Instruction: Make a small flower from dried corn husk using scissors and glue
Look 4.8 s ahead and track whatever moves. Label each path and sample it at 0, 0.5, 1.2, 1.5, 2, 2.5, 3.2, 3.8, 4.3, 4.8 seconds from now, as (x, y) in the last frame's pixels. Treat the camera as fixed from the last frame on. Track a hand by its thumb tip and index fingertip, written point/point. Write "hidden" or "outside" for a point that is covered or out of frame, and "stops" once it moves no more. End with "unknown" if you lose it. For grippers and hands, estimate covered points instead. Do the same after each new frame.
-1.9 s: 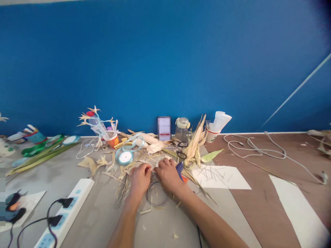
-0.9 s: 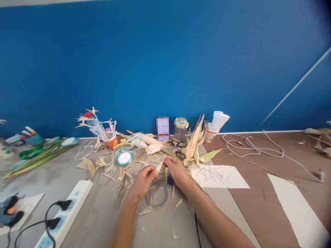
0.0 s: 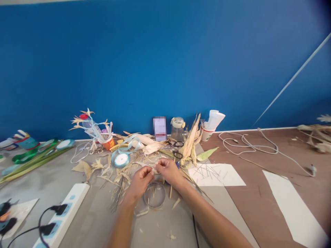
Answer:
small corn husk petals: (155, 170) (157, 169) (142, 162) (142, 163) (144, 164) (145, 164) (155, 168) stops
left hand: (155, 171)/(153, 177) (157, 173)/(156, 177) (144, 164)/(144, 167) (145, 165)/(145, 168) (145, 166)/(145, 168) (146, 167)/(146, 169) (153, 171)/(154, 172) (157, 173)/(158, 174) stops
right hand: (155, 166)/(158, 170) (159, 161)/(163, 168) (156, 170)/(152, 171) (156, 177)/(155, 180) (156, 187)/(155, 189) (156, 181)/(156, 184) (160, 171)/(155, 157) (162, 171)/(158, 151) (158, 168)/(158, 151) (158, 162)/(159, 168)

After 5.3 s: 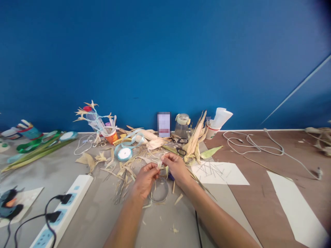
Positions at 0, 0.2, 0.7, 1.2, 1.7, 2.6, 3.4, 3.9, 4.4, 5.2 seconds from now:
small corn husk petals: (159, 164) (156, 163) (139, 154) (142, 155) (156, 163) (159, 162) (153, 160) (153, 158) (154, 158) (152, 156)
blue hot glue gun: (171, 176) (171, 176) (171, 176) (171, 176) (171, 176) (171, 176) (171, 176) (171, 176) (171, 176) (177, 171)
left hand: (161, 168)/(159, 170) (157, 166)/(154, 168) (141, 161)/(139, 160) (143, 160)/(141, 160) (155, 165)/(154, 166) (156, 162)/(153, 163) (155, 163)/(152, 162) (156, 164)/(153, 163) (156, 164)/(154, 164) (154, 161)/(152, 163)
right hand: (162, 157)/(163, 162) (162, 158)/(161, 159) (156, 167)/(153, 169) (152, 172)/(153, 173) (162, 165)/(162, 167) (165, 156)/(164, 158) (157, 167)/(155, 170) (157, 166)/(155, 170) (156, 166)/(156, 173) (179, 175)/(179, 173)

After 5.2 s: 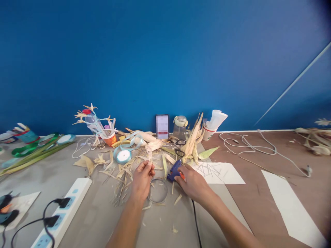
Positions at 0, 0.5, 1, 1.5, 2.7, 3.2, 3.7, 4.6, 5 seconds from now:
blue hot glue gun: (175, 172) (176, 172) (181, 172) (174, 165) (168, 171) stops
right hand: (177, 175)/(177, 174) (179, 183)/(182, 172) (186, 181)/(182, 174) (169, 176)/(169, 171) (165, 178)/(166, 178) (165, 178)/(167, 179) (165, 179)/(166, 177) stops

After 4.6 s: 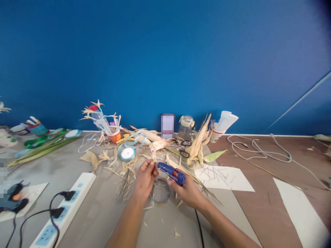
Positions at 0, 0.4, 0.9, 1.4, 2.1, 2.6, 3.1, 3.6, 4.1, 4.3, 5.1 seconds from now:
small corn husk petals: (154, 156) (154, 155) (154, 155) (154, 156) (154, 156) (153, 155) (154, 156) (157, 158) (158, 160) stops
blue hot glue gun: (172, 173) (172, 173) (174, 173) (174, 176) (166, 177) (178, 177) (182, 179) (184, 168) stops
right hand: (169, 181)/(169, 178) (169, 180)/(170, 177) (170, 180)/(172, 179) (173, 184)/(171, 176) (170, 187)/(168, 183) (181, 187)/(181, 183) (190, 189)/(188, 182) (165, 159)/(163, 159) (162, 160)/(161, 164) (163, 159)/(161, 162) (162, 161)/(161, 165)

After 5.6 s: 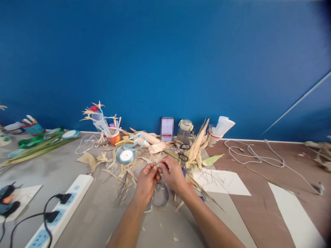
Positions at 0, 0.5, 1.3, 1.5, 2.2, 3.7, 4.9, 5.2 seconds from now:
right hand: (162, 164)/(159, 168) (162, 165)/(160, 168) (162, 164)/(159, 168) (163, 164)/(161, 167) (166, 159)/(161, 158) (159, 167)/(158, 166) stops

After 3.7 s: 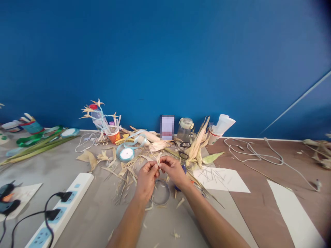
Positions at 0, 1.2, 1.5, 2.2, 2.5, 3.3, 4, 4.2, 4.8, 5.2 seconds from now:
small corn husk petals: (158, 161) (159, 163) (159, 164) (163, 160) (162, 162) (162, 163) (149, 156) (148, 156) (152, 156) (153, 154)
left hand: (160, 164)/(159, 166) (161, 165)/(159, 167) (163, 166)/(160, 169) (160, 164)/(161, 165) (162, 165)/(160, 168) (162, 166)/(160, 168) (150, 160)/(149, 161) (149, 159)/(148, 161) (155, 164)/(152, 163) (155, 163)/(153, 161)
right hand: (160, 165)/(159, 164) (159, 165)/(160, 164) (159, 166)/(160, 164) (162, 161)/(163, 163) (161, 163)/(162, 164) (164, 158)/(165, 160) (169, 159)/(168, 159) (173, 161)/(170, 162) (185, 167)/(182, 168) (190, 159)/(187, 160)

